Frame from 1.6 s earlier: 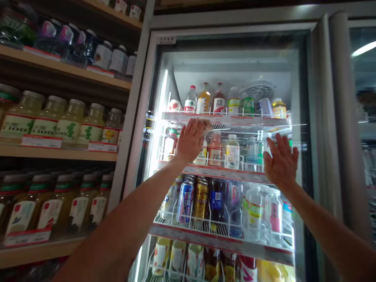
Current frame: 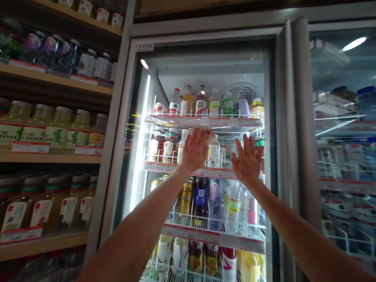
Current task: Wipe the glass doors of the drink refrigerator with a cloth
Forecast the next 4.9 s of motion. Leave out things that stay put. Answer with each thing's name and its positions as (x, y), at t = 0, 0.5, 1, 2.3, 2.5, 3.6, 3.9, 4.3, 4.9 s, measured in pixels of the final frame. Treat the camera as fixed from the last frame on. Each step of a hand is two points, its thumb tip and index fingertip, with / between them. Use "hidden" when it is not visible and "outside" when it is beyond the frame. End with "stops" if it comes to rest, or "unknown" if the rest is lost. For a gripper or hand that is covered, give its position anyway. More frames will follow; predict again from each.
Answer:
small beige cloth: (205, 135) (214, 144) (185, 139) (156, 130) (204, 153) (207, 142) (189, 135) (194, 144) (159, 128)
left hand: (204, 145)/(204, 132) (205, 154)/(208, 142) (185, 149)/(186, 137) (168, 140)/(164, 128) (189, 155)/(193, 143) (194, 148)/(201, 137) (185, 144)/(188, 132) (182, 152)/(188, 140) (171, 138)/(167, 125)

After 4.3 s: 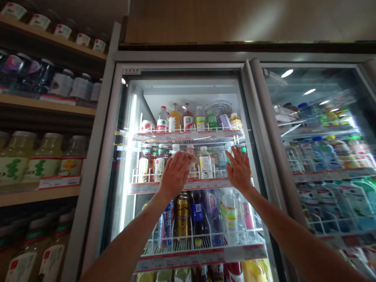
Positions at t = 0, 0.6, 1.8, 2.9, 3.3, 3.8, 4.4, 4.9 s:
small beige cloth: (189, 158) (152, 146) (166, 142) (180, 141) (183, 150) (189, 161) (177, 152) (201, 159)
left hand: (178, 168)/(182, 156) (165, 155)/(160, 143) (175, 153)/(172, 139) (183, 152)/(183, 140) (181, 160)/(181, 147) (182, 171)/(188, 159) (180, 163)/(180, 149) (194, 167)/(197, 155)

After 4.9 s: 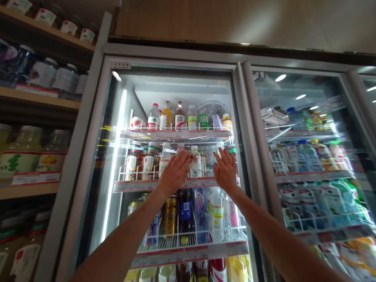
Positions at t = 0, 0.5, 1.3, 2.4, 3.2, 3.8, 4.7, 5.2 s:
small beige cloth: (189, 158) (181, 144) (197, 143) (213, 161) (227, 167) (231, 171) (228, 188) (197, 201)
left hand: (181, 165)/(185, 153) (176, 160)/(169, 143) (162, 166)/(153, 149) (172, 173)/(161, 156) (171, 174)/(161, 156) (173, 189)/(166, 170) (175, 197)/(168, 180) (173, 200)/(167, 184)
right hand: (215, 164)/(213, 153) (172, 156)/(169, 145) (199, 155)/(196, 144) (207, 175)/(207, 161) (214, 178)/(214, 164) (217, 182)/(217, 168) (216, 203)/(218, 188) (203, 217)/(197, 202)

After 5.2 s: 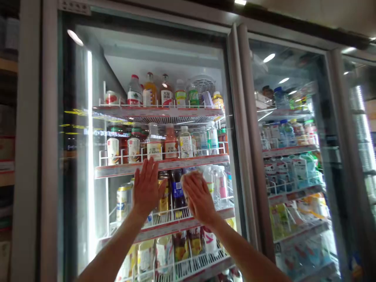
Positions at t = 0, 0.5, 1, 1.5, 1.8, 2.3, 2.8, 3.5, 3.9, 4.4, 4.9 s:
small beige cloth: (190, 179) (224, 171) (221, 168) (186, 179) (188, 175) (157, 174) (166, 178) (136, 180) (148, 175) (168, 188) (126, 188)
left hand: (166, 181)/(159, 164) (166, 191)/(159, 176) unknown
right hand: (197, 193)/(191, 180) (210, 185)/(212, 171) (208, 183)/(212, 168) (183, 195)/(184, 177) (203, 191)/(204, 170) (210, 182)/(209, 168) stops

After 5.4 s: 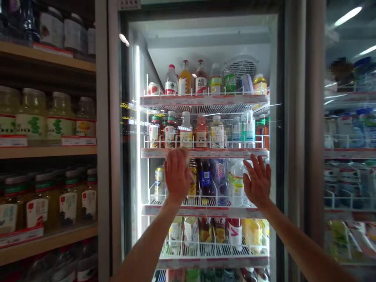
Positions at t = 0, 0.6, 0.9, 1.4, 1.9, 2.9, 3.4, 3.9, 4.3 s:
small beige cloth: (182, 157) (204, 150) (216, 165) (170, 157) (176, 170) (198, 171) (183, 166) (193, 168) (206, 170)
left hand: (189, 170)/(185, 155) (211, 168)/(216, 153) (216, 177)/(225, 164) (180, 170)/(177, 155) (175, 179)/(178, 165) (190, 177)/(196, 164) (191, 180)/(192, 165) (197, 182)/(191, 168) (189, 201)/(175, 183)

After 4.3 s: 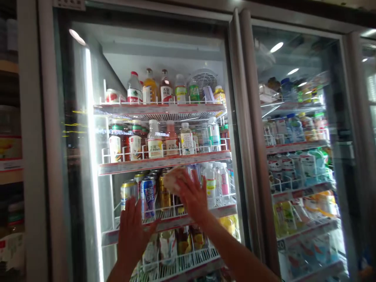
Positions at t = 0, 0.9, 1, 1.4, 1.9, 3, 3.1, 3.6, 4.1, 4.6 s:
small beige cloth: (175, 180) (234, 188) (238, 190) (230, 192) (177, 222) (159, 198) (135, 217) (154, 201) (144, 219) (84, 228)
left hand: (158, 217)/(139, 201) (161, 216)/(143, 202) (161, 216)/(144, 203) (162, 232)/(150, 217) (148, 246)/(136, 229) (119, 262)/(111, 239) (125, 257)/(117, 233) (162, 215)/(153, 201) (136, 230)/(135, 213) (117, 232)/(104, 221)
right hand: (186, 190)/(182, 179) (223, 206)/(219, 195) (223, 210)/(222, 197) (220, 216)/(218, 201) (188, 231)/(177, 220) (152, 221)/(145, 206) (138, 235)/(128, 220) (192, 199)/(190, 184) (193, 197)/(189, 185) (194, 196)/(189, 185)

